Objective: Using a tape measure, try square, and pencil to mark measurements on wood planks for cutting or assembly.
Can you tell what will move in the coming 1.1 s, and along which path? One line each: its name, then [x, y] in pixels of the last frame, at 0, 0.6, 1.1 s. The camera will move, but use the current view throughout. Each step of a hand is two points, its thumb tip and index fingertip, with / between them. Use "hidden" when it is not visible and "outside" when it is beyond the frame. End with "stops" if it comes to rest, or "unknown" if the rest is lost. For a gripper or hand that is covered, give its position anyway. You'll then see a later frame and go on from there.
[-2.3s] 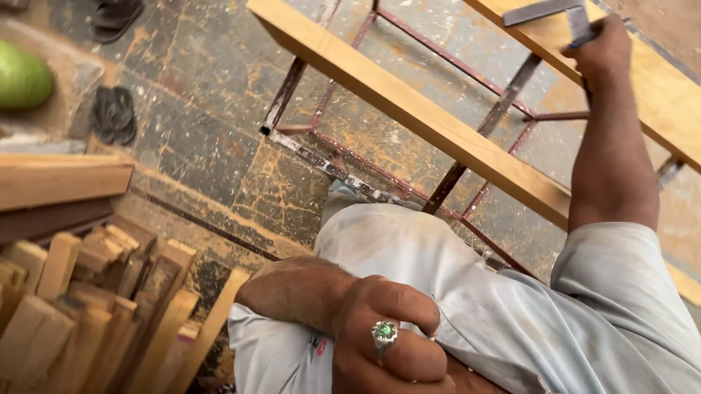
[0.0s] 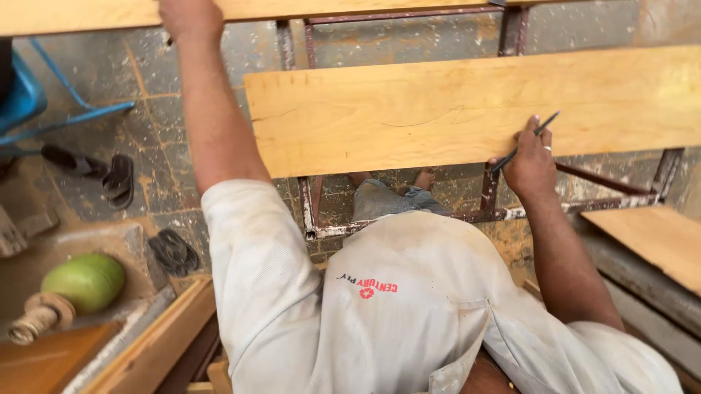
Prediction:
metal try square: hidden [504, 1] outside
dark pencil: [525, 142] [523, 144] [660, 213]
white tape measure: hidden [373, 115] [340, 122]
wide yellow wood plank: [471, 111] [448, 102] [448, 102]
right hand: [489, 159]/[539, 117] [497, 161]/[526, 141] [632, 208]/[661, 192]

